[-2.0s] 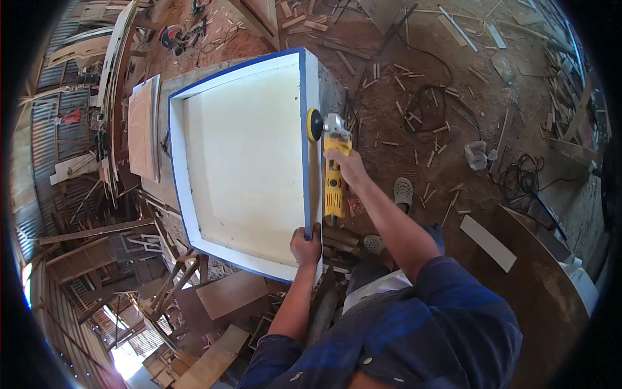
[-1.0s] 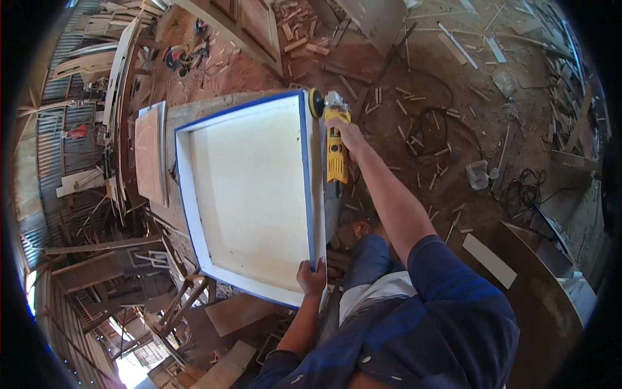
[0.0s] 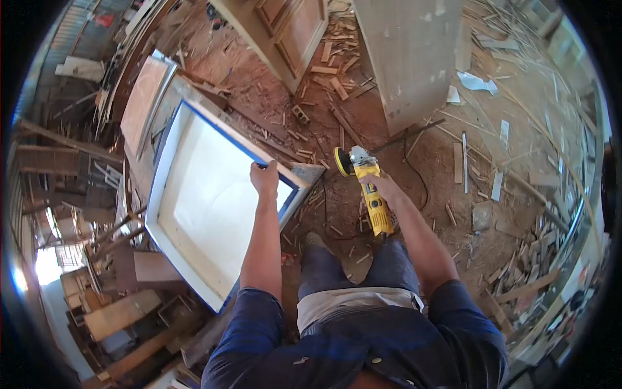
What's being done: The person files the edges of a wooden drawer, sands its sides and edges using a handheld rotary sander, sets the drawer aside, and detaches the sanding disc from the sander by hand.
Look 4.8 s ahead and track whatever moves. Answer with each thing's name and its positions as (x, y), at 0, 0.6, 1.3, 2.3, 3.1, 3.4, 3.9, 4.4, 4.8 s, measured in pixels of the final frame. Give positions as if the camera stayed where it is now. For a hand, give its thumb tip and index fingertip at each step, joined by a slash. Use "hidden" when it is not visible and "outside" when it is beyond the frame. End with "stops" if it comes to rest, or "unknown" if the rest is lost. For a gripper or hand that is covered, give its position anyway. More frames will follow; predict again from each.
white wooden drawer with blue edges: (218, 202) (221, 173) (224, 171) (220, 174) hidden hidden (220, 175) (215, 177) (210, 175)
yellow handheld rotary sander: (371, 191) (357, 180) (341, 160) (326, 155) (358, 175) (357, 175) (349, 171) (309, 143) (281, 125)
left hand: (274, 161)/(267, 164) (260, 144)/(267, 145) (266, 156)/(250, 140) (270, 159)/(251, 139) unknown
right hand: (362, 180)/(363, 182) (346, 178)/(346, 179) (327, 157)/(330, 162) (310, 150)/(314, 155) (344, 171)/(346, 176) (343, 171)/(346, 177) (334, 167)/(337, 173) (292, 139)/(299, 147) (265, 123)/(273, 131)

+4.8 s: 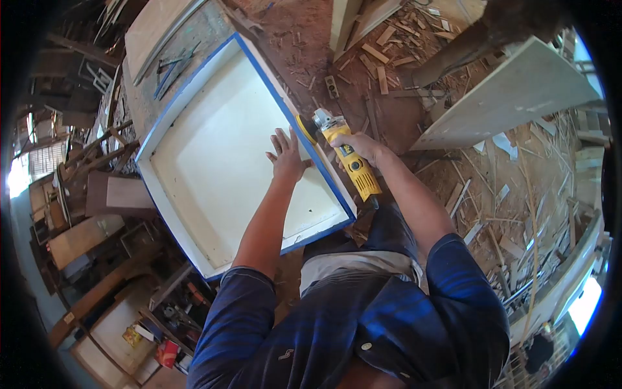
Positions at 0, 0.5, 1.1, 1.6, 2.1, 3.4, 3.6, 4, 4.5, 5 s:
white wooden drawer with blue edges: (236, 160) hidden hidden hidden hidden hidden hidden (225, 144) (234, 142) (242, 149)
yellow handheld rotary sander: (348, 153) (319, 110) (291, 67) (271, 40) (271, 39) (288, 63) (289, 63) (288, 63) (320, 105) (348, 144)
right hand: (333, 143)/(334, 150) (305, 100)/(308, 111) (275, 56)/(279, 67) (256, 33)/(262, 42) (255, 32)/(260, 41) (274, 54)/(278, 62) (274, 55)/(278, 62) (273, 55)/(277, 62) (306, 96)/(312, 105) (335, 133)/(336, 142)

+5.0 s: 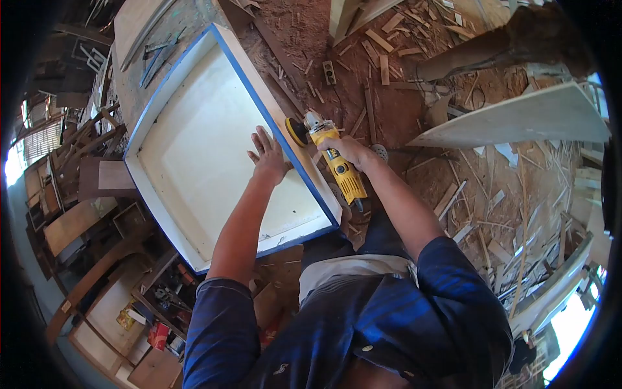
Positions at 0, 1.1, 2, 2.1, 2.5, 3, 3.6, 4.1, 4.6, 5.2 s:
white wooden drawer with blue edges: (223, 154) hidden (221, 157) (217, 155) (202, 151) (202, 155) (202, 159) (207, 161) (215, 170) (205, 179)
yellow handheld rotary sander: (334, 158) (374, 235) (326, 149) (318, 134) (280, 76) (256, 41) (272, 69) (322, 149) (364, 219) (392, 251)
right hand: (319, 147)/(322, 153) (365, 228)/(364, 228) (308, 138)/(313, 146) (299, 123)/(304, 131) (262, 67)/(267, 75) (238, 32)/(243, 42) (254, 58)/(259, 68) (306, 140)/(311, 149) (352, 213)/(353, 216) (387, 238)/(382, 242)

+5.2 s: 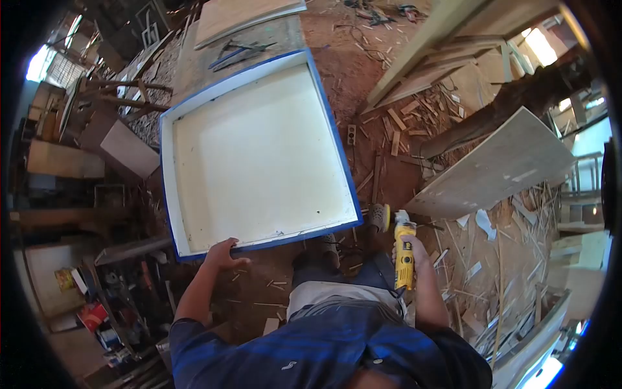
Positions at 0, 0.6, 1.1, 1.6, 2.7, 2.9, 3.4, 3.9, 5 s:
white wooden drawer with blue edges: (253, 156) (265, 164) (284, 141) (274, 153) (284, 165) (287, 166) (287, 168) (284, 172) (276, 179)
yellow handheld rotary sander: (405, 251) (427, 230) (430, 218) (426, 218) (383, 230) (372, 224) (370, 225) (371, 225) (321, 252)
left hand: (248, 258)/(236, 240) (312, 242)/(298, 249) (349, 183)/(334, 185) (261, 257)/(250, 241) (335, 206)/(329, 183) (319, 212)/(317, 166) (307, 220)/(318, 170) (306, 217)/(317, 169) (305, 210)/(316, 166)
right hand: (403, 237)/(397, 244) (427, 214)/(418, 223) (428, 204)/(420, 212) (425, 204)/(417, 210) (391, 218)/(381, 220) (381, 213)/(372, 214) (379, 215)/(371, 214) (380, 213)/(374, 212) (326, 245)/(324, 239)

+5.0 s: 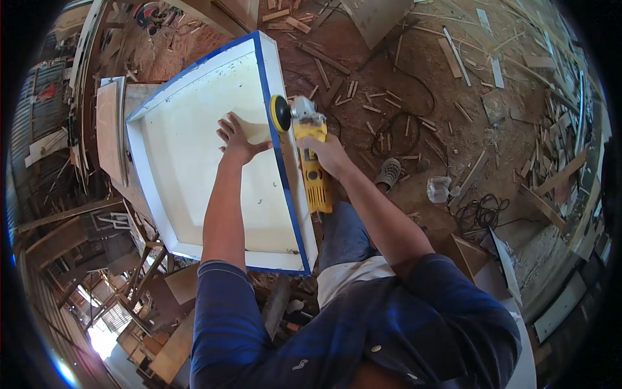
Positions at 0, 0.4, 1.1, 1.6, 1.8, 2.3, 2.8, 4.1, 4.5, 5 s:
white wooden drawer with blue edges: (216, 163) (219, 166) (224, 170) (226, 186) (225, 190) (228, 194) (229, 196) (230, 195) (227, 189) (221, 171)
yellow handheld rotary sander: (311, 156) (310, 145) (327, 230) (323, 224) (328, 253) (331, 275) (335, 289) (328, 230) (330, 248) (320, 177)
left hand: (270, 147)/(227, 115) (271, 145)/(227, 115) (269, 142)/(229, 115) (280, 215)/(253, 174) stops
right hand: (300, 144)/(299, 143) (297, 132)/(297, 133) (316, 224)/(315, 219) (313, 218)/(311, 213) (320, 248)/(318, 241) (325, 271)/(323, 265) (328, 285)/(325, 279) (320, 222)/(321, 222) (323, 240)/(323, 239) (310, 164)/(310, 166)

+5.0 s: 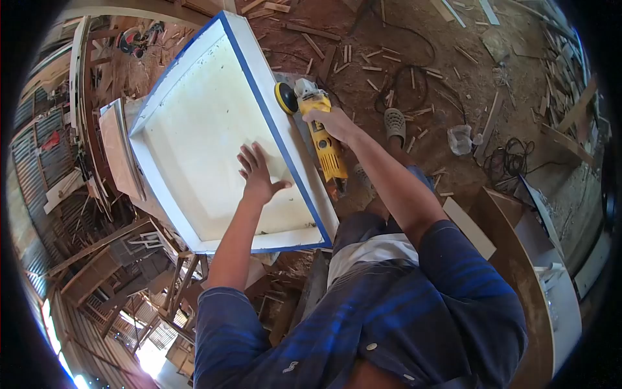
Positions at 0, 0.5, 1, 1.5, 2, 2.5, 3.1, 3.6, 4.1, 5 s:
white wooden drawer with blue edges: (220, 151) (216, 141) (214, 140) (213, 141) (212, 140) (212, 138) (216, 152) (220, 163) (218, 164) (231, 176)
yellow handheld rotary sander: (321, 130) (307, 99) (330, 157) (292, 70) (274, 37) (299, 83) (323, 145) (344, 196) (376, 208) (419, 171)
left hand: (289, 187)/(252, 145) (290, 185)/(251, 144) (291, 185)/(251, 145) (289, 184)/(250, 144) (289, 183)/(250, 144) (289, 184)/(249, 144) (288, 187)/(250, 146) (287, 186)/(250, 146) (268, 254)/(252, 233) (314, 177)/(300, 188)
right hand: (305, 118)/(309, 123) (290, 89)/(294, 95) (316, 146)/(316, 148) (276, 60)/(282, 68) (256, 27)/(266, 35) (283, 72)/(288, 80) (309, 133)/(313, 138) (333, 187)/(334, 189) (367, 198)/(366, 201) (417, 156)/(411, 161)

